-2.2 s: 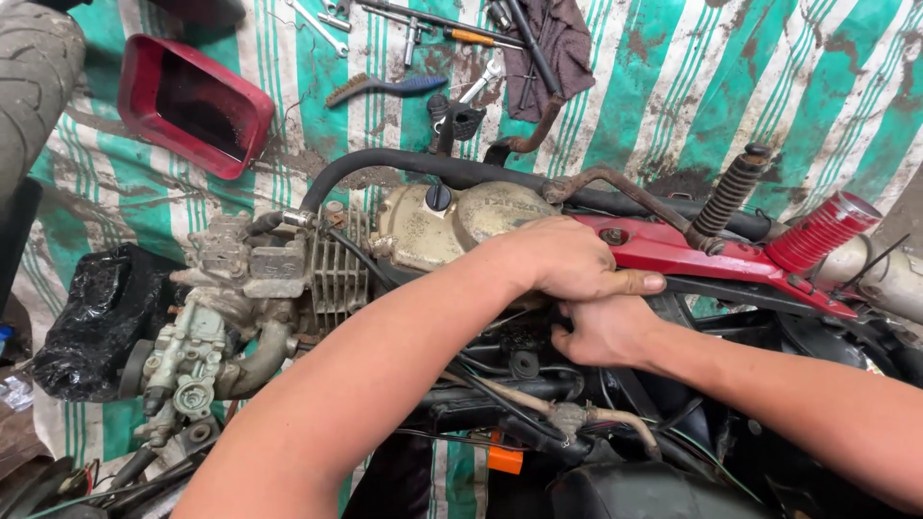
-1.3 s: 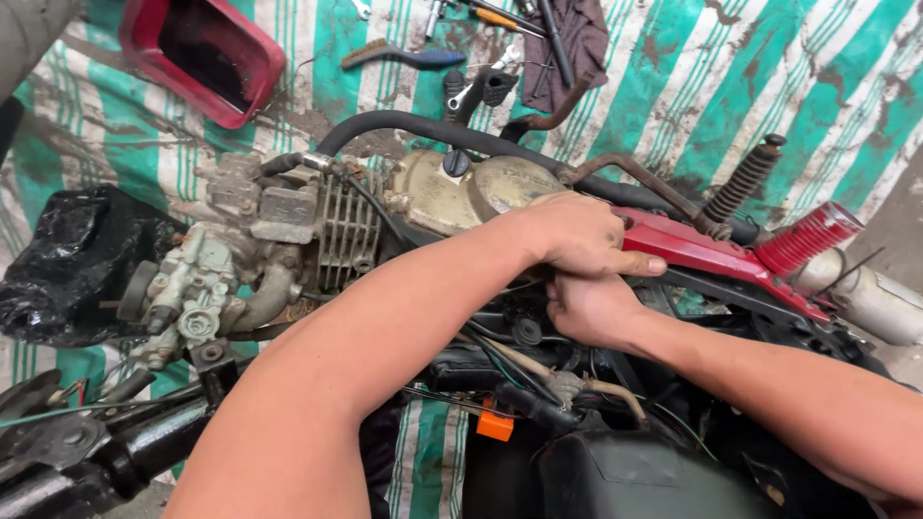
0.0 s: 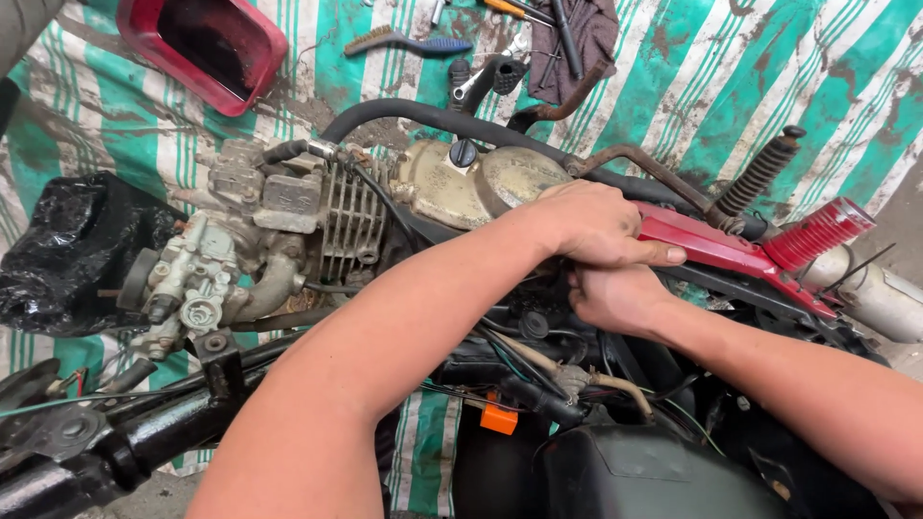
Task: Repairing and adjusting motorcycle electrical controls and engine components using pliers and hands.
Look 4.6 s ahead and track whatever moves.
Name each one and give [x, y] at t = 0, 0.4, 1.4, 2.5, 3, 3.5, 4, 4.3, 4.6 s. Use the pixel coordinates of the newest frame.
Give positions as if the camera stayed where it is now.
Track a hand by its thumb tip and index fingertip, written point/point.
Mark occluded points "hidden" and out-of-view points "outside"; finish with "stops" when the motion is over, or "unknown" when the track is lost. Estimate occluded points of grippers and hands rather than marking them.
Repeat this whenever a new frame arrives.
left hand: [681, 263]/[617, 268] [672, 266]/[617, 261] [653, 152]/[649, 156] outside outside outside outside outside outside
right hand: [565, 288]/[583, 289] [549, 289]/[569, 296] [624, 328]/[643, 310] outside outside outside outside outside outside

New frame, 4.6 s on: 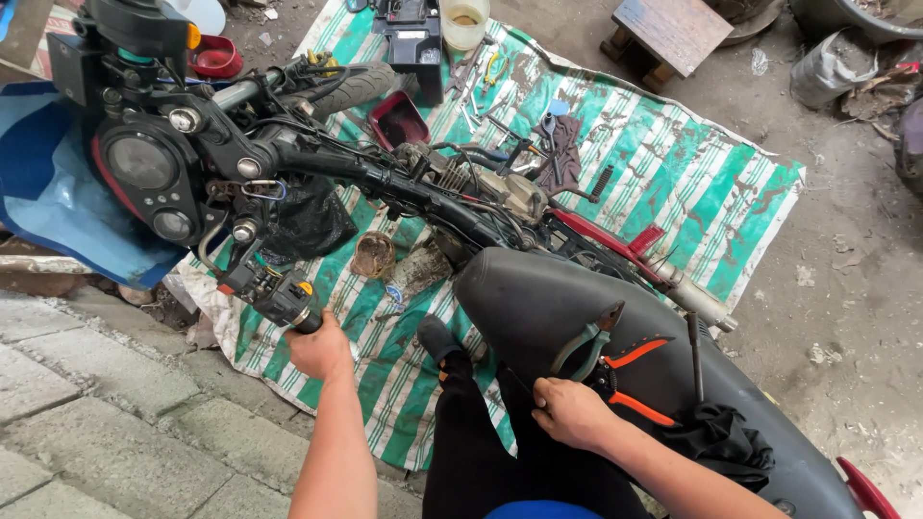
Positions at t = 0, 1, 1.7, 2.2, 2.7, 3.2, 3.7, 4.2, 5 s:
left hand: [324, 310]/[299, 328] [322, 309]/[282, 330] [333, 305]/[295, 323] [412, 389]/[409, 381] [447, 219]/[445, 216] [464, 186]/[464, 177] [474, 185]/[464, 180] [472, 189]/[462, 187] [471, 191]/[461, 191]
right hand: [535, 413]/[543, 405] [519, 423]/[526, 413] [461, 406]/[469, 398] [461, 384]/[469, 374] [546, 225]/[546, 223] [543, 229]/[540, 221] [535, 225]/[538, 223] [530, 220]/[534, 224] [541, 224]/[537, 221]

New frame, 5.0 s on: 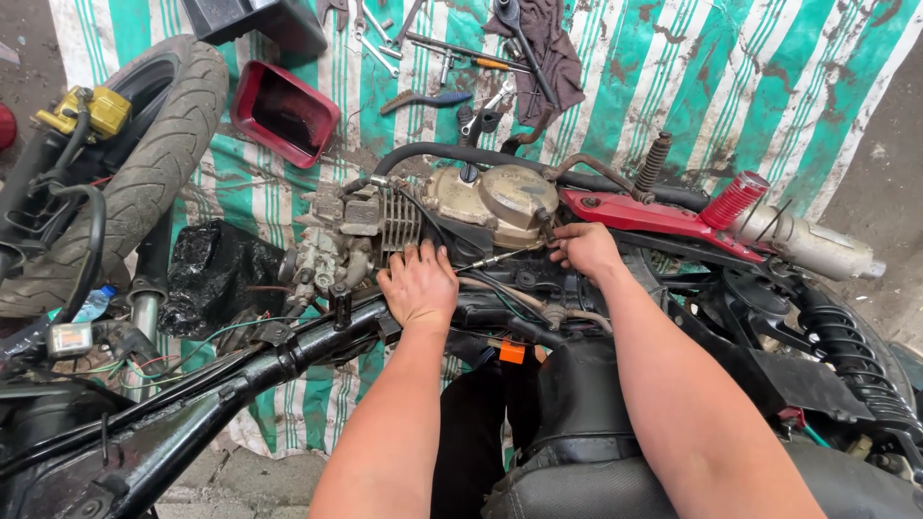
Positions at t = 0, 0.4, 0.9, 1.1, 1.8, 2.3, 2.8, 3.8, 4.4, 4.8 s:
kick-start lever with ribbed rubber pedal: [636, 192] [636, 192] [636, 192] [636, 192] [636, 192] [636, 192] [636, 192] [636, 192] [636, 190] [639, 170]
right hand: [563, 244]/[553, 233] [561, 244]/[554, 233] [562, 243]/[553, 232] [563, 243]/[553, 232] [554, 245]/[552, 233] [550, 247]/[551, 231] [560, 244]/[553, 231] [561, 240]/[554, 232] [624, 188]/[655, 188] [655, 132]/[673, 150]

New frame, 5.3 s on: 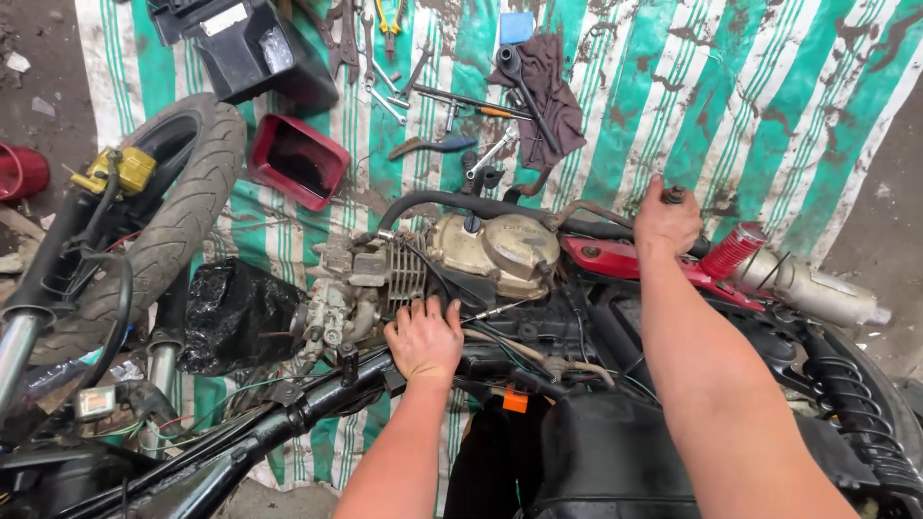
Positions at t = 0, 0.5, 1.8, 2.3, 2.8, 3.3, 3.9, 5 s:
kick-start lever with ribbed rubber pedal: [643, 225] [643, 220] [640, 205] [622, 185] [622, 222] [643, 222] [618, 192] [634, 226]
left hand: [456, 301]/[434, 306] [462, 302]/[438, 306] [459, 304]/[438, 306] [456, 310]/[437, 301] [452, 306]/[436, 311] [452, 310]/[434, 315] [442, 323]/[423, 313] [454, 317]/[432, 316]
right hand: [657, 178]/[671, 199] [657, 173]/[669, 198] [660, 158]/[663, 185] [634, 148]/[624, 162] [611, 196]/[654, 195] [653, 184]/[659, 193] [637, 159]/[635, 164] [652, 190]/[656, 204]

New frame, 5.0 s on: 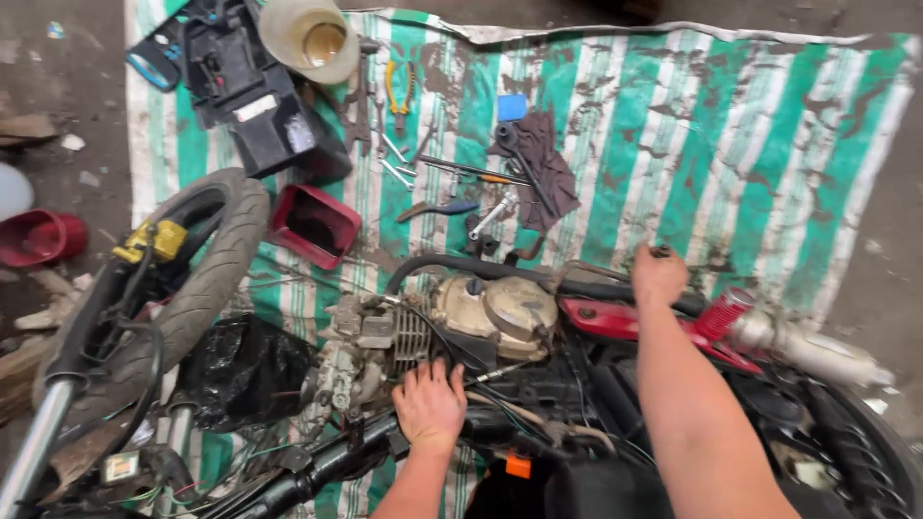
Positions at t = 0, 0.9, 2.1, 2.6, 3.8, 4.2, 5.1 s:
kick-start lever with ribbed rubber pedal: [635, 277] [640, 284] [640, 267] [637, 268] [640, 265] [625, 296] [636, 271]
right hand: [649, 244]/[654, 256] [653, 247]/[661, 256] [654, 221]/[660, 235] [634, 221]/[634, 234] [646, 217]/[648, 233] [621, 256]/[653, 248] [645, 218]/[654, 235]

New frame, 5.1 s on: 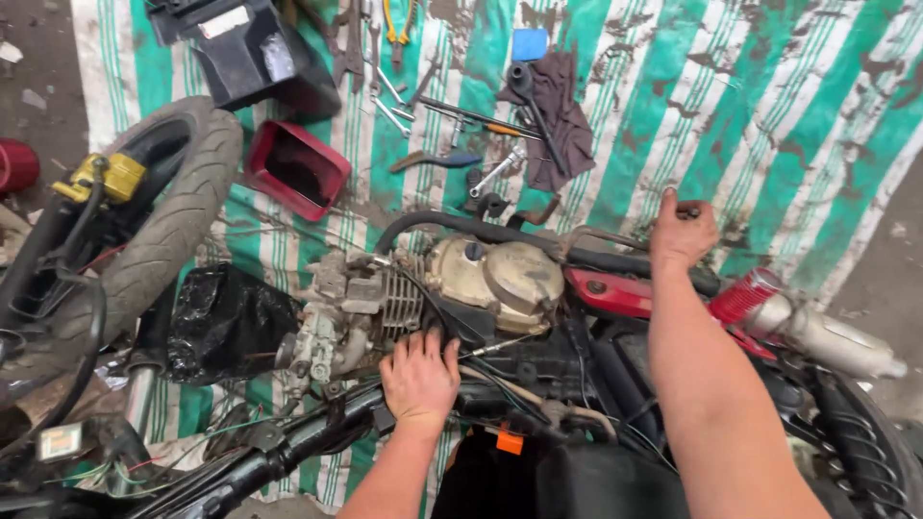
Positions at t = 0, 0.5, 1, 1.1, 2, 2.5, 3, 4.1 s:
kick-start lever with ribbed rubber pedal: [653, 244] [662, 246] [655, 256] [656, 268] [660, 262] [661, 256] [666, 250] [639, 323]
left hand: [457, 342]/[434, 332] [457, 341]/[436, 334] [460, 341]/[437, 338] [461, 341]/[437, 337] [464, 340]/[441, 336] [463, 342]/[441, 331] [468, 338]/[446, 330] outside
right hand: [671, 185]/[678, 204] [656, 200]/[661, 209] [668, 217]/[680, 232] [675, 217]/[683, 232] [677, 204]/[683, 226] [682, 198]/[688, 222] [688, 204]/[691, 218] outside

